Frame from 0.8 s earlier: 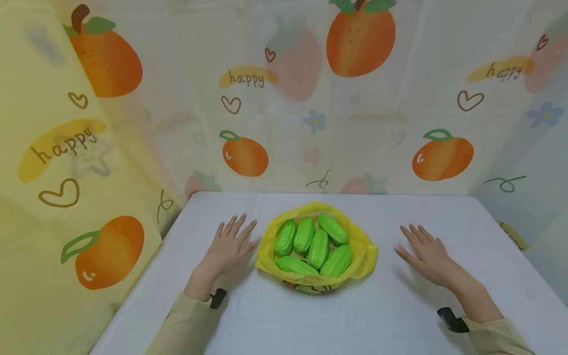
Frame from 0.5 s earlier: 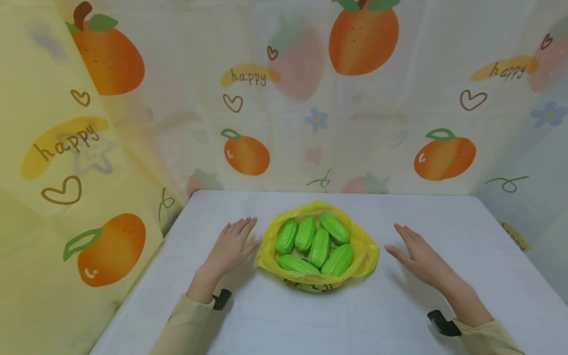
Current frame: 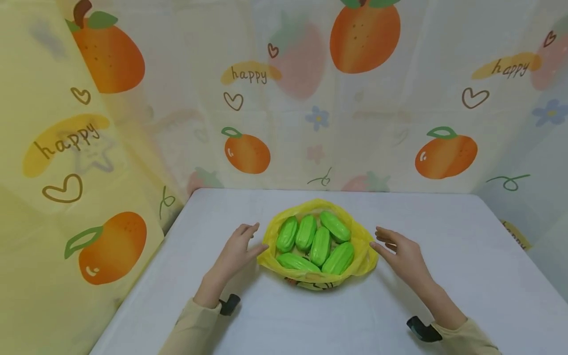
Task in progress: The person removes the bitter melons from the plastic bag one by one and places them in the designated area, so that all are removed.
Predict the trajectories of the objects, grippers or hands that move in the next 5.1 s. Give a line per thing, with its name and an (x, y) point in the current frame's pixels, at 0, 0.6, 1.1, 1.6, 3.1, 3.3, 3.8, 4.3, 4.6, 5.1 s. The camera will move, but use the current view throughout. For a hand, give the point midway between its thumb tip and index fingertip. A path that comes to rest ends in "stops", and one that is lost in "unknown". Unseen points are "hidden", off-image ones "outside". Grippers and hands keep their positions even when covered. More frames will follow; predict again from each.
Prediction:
green bitter melon: (338, 258) (338, 258) (338, 258) (338, 258) (334, 258) (333, 258) (331, 257) (332, 256) (333, 253) (339, 245)
left hand: (258, 234) (262, 240) (264, 243) (265, 244) stops
right hand: (367, 237) (348, 243) (347, 248) (345, 252) (335, 252) (333, 252) (330, 252) (330, 249) (331, 243) (339, 233)

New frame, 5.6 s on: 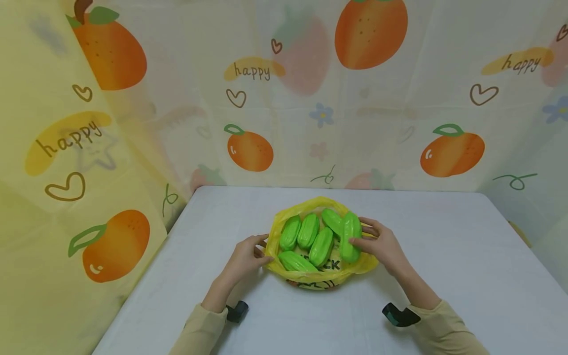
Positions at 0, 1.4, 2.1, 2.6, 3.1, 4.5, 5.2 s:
green bitter melon: (350, 238) (380, 227) (395, 229) (401, 232) (405, 234) (404, 240) (404, 239)
right hand: (348, 228) (379, 216) (392, 218) (397, 220) (400, 223) (400, 228) (404, 225)

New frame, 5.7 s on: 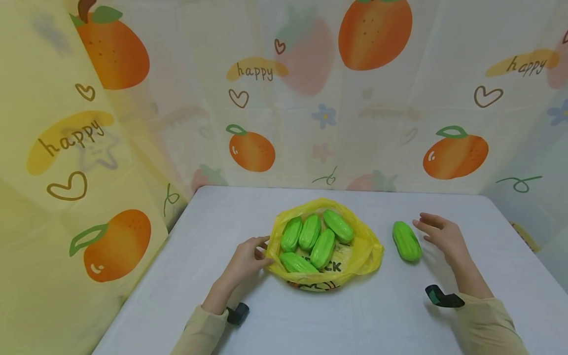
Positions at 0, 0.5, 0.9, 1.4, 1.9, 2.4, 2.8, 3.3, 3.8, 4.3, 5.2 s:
right hand: (411, 216) (400, 208) (384, 206) (366, 205) (352, 207) (341, 211) (338, 214) (337, 221) (335, 225) stops

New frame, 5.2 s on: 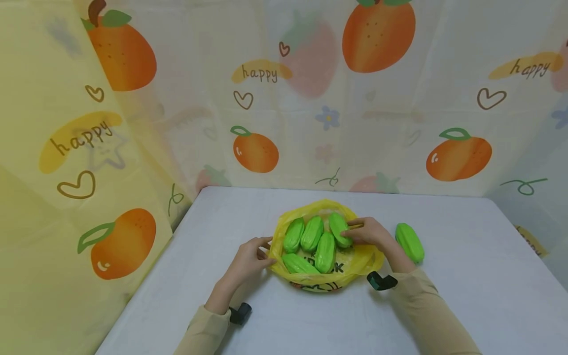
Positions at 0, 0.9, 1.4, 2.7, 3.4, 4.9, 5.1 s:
green bitter melon: (340, 230) (346, 229) (354, 227) (389, 223) (407, 225) (434, 239) (434, 240)
right hand: (339, 228) (345, 229) (353, 226) (388, 223) (407, 226) (437, 240) (437, 241)

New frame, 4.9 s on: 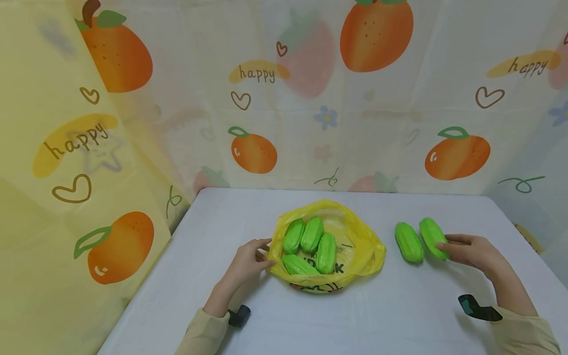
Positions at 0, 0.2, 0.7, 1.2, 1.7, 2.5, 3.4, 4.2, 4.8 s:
right hand: (436, 239) (436, 240) (436, 242) (436, 245) (438, 245) (446, 233) (407, 226) (364, 229) (341, 236)

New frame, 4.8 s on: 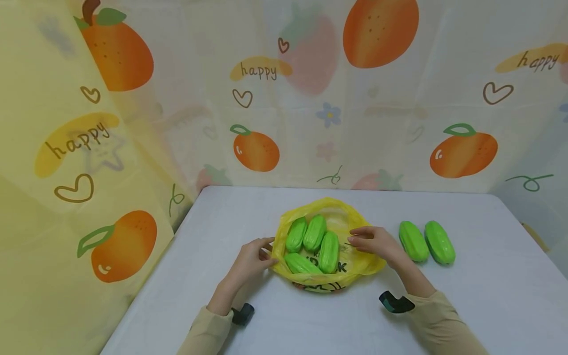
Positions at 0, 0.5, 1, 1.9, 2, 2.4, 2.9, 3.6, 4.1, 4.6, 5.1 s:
green bitter melon: (328, 252) (328, 252) (327, 252) (327, 252) (326, 252) (326, 252) (328, 251) (331, 249) (335, 247) (341, 242) (350, 237)
right hand: (344, 235) (332, 240) (328, 244) (324, 245) (324, 245) (324, 245) (324, 245) (328, 242) (332, 239) (338, 234) (347, 229)

